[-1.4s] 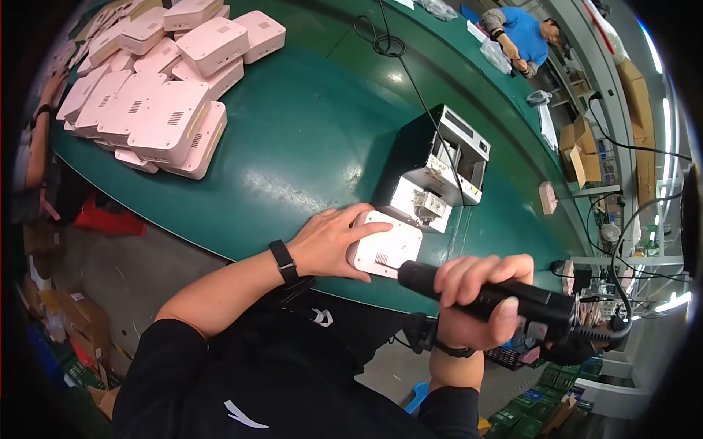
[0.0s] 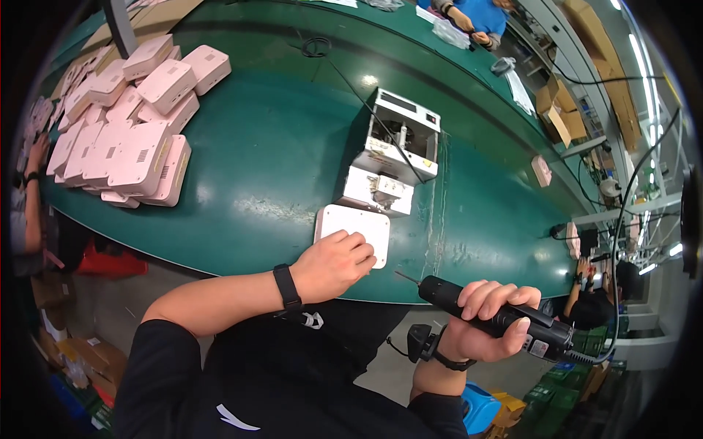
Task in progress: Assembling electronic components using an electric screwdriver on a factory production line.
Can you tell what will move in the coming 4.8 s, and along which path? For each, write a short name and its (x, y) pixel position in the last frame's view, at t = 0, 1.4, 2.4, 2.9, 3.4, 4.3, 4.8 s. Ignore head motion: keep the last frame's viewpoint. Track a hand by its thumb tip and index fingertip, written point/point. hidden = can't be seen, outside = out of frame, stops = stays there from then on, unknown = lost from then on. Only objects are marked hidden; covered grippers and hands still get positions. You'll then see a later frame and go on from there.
black electric screwdriver: (497, 316) (440, 304) (331, 289) (338, 287) (477, 283) (460, 309) (460, 307)
pink plastic device housing: (353, 235) (350, 236) (346, 238) (342, 230) (285, 207) (359, 46) (359, 46)
pink plastic device housing: (139, 157) (139, 157) (139, 157) (139, 157) (139, 157) (139, 157) (224, 176)
left hand: (363, 272)/(371, 261) (343, 294)/(331, 284) (336, 262)/(355, 225) (327, 258)/(346, 221) (267, 247)/(267, 199) (197, 169)/(169, 127) (228, 223)/(230, 186)
right hand: (528, 323)/(516, 296) (466, 311)/(450, 280) (299, 312)/(330, 267) (286, 277)/(324, 251) (496, 268)/(490, 264) (476, 300)/(479, 295) (460, 294)/(466, 288)

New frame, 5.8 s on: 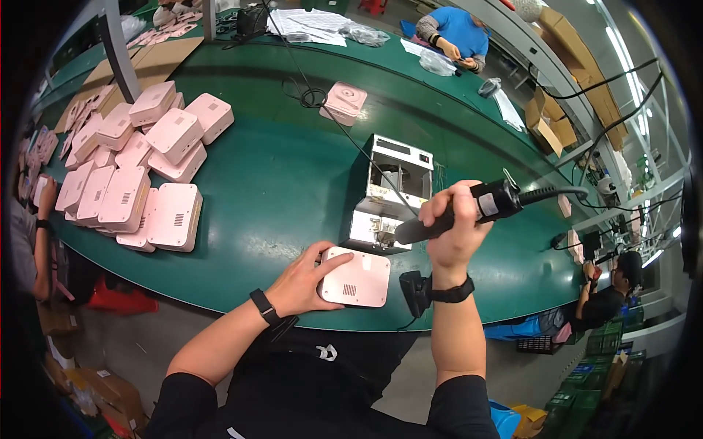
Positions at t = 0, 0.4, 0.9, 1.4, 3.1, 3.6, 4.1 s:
black electric screwdriver: (459, 213) (467, 247) (453, 247) (468, 237) (461, 272) (457, 265) (452, 259)
left hand: (339, 305)/(350, 257) (340, 303)/(350, 256) (338, 304)/(350, 256) (340, 304)/(351, 257) (356, 283)/(359, 271) (357, 285)/(360, 277) (354, 293)/(355, 253)
right hand: (462, 188)/(455, 187) (477, 228)/(469, 222) (452, 230)/(449, 227) (474, 215)/(467, 210) (498, 262)/(471, 247) unknown

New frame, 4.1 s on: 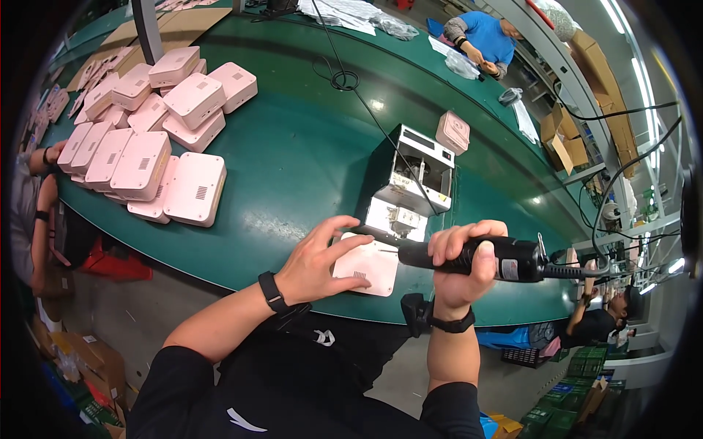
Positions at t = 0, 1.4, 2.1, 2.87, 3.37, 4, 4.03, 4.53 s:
black electric screwdriver: (470, 257) (472, 215) (431, 220) (445, 211) (472, 217) (467, 283) (466, 283) (470, 266)
left hand: (363, 280)/(369, 241) (345, 293)/(366, 258) (354, 292)/(374, 256) (356, 292)/(376, 260) (343, 289)/(360, 257) stops
right hand: (487, 245)/(475, 229) (474, 194)/(472, 195) (415, 209)/(419, 199) (414, 204)/(420, 188) (476, 198)/(469, 195) (468, 271)/(464, 260) (469, 271)/(464, 261) (474, 252)/(468, 243)

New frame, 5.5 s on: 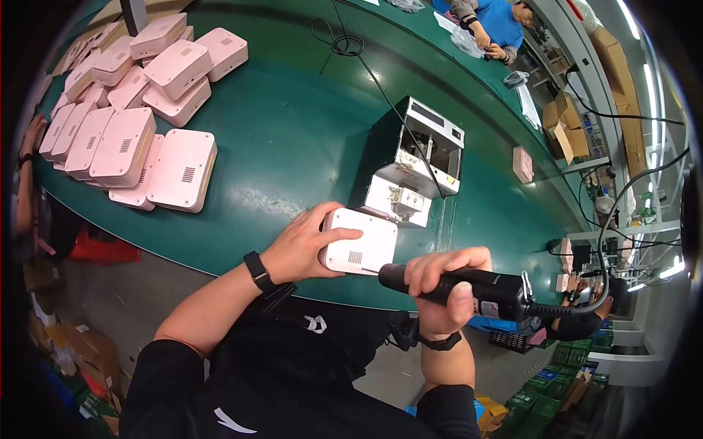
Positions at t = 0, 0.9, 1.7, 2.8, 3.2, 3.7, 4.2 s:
black electric screwdriver: (456, 288) (498, 212) (408, 273) (465, 286) (432, 253) (471, 280) (474, 286)
pink plastic device housing: (359, 243) (359, 250) (345, 236) (290, 232) (430, 63) stops
pink plastic device housing: (182, 169) (182, 169) (182, 169) (182, 169) (182, 169) (184, 171) (319, 248)
left hand: (338, 270)/(359, 235) (340, 270)/(359, 234) (347, 270)/(362, 235) (270, 218)/(292, 229) (322, 113)/(330, 119) (202, 198)/(181, 157) (296, 277)/(323, 238)
right hand: (462, 290)/(456, 263) (514, 190)/(504, 181) (413, 287)/(414, 249) (466, 270)/(471, 266) (413, 249)/(430, 243) (472, 270)/(474, 263) (477, 278)/(484, 263)

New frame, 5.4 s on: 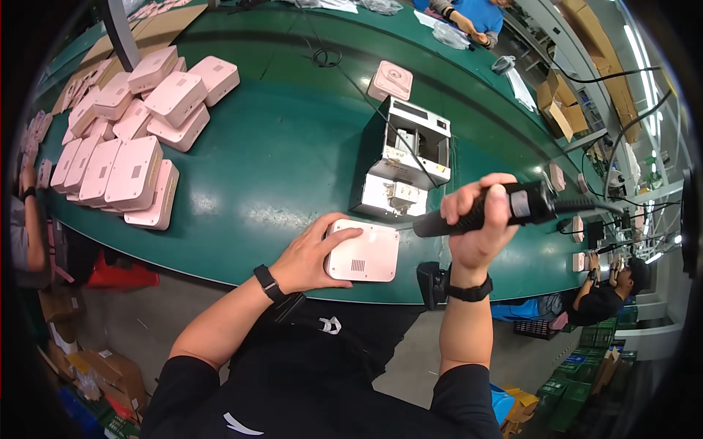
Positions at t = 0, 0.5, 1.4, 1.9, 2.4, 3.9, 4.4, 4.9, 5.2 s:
black electric screwdriver: (483, 212) (473, 225) (471, 194) (459, 197) (473, 206) (427, 213) (486, 192) (489, 256) (473, 265)
pink plastic device housing: (361, 251) (363, 251) (372, 247) (373, 245) (371, 248) (380, 250) (366, 246) stops
left hand: (349, 286)/(360, 232) (348, 285)/(359, 233) (357, 279)/(368, 229) (359, 279)/(369, 230) (358, 278)/(369, 230) (371, 278)/(384, 240) (351, 275)/(363, 229) stops
right hand: (498, 186)/(484, 180) (479, 207)/(473, 202) (485, 169)/(475, 165) (462, 177)/(455, 172) (482, 182)/(473, 177) (416, 200)/(419, 186) (498, 167)/(488, 161) (504, 241)/(492, 225) (480, 259)/(474, 243)

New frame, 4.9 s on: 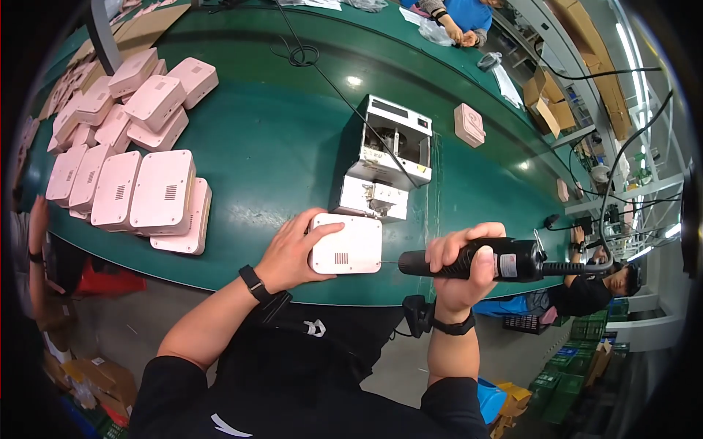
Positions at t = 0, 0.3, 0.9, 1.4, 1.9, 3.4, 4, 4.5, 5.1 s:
black electric screwdriver: (470, 260) (454, 269) (462, 243) (461, 232) (429, 280) (403, 292) (363, 292) (462, 281) (447, 277)
pink plastic device housing: (346, 245) (349, 241) (345, 241) (340, 244) (341, 244) (336, 244) (334, 244) (278, 239) (313, 53)
left hand: (329, 273)/(341, 226) (331, 274)/(342, 227) (330, 272)/(342, 226) (332, 273)/(342, 225) (331, 272)/(343, 228) (336, 271)/(344, 227) (338, 268)/(346, 228) (255, 249)/(278, 247) (311, 180)/(299, 154)
right hand: (486, 246)/(474, 229) (461, 264)/(455, 246) (458, 235)/(453, 216) (475, 216)/(460, 200) (435, 293)/(431, 256) (416, 311)/(408, 258) (333, 302)/(359, 262) (468, 268)/(469, 260) (454, 261)/(452, 259)

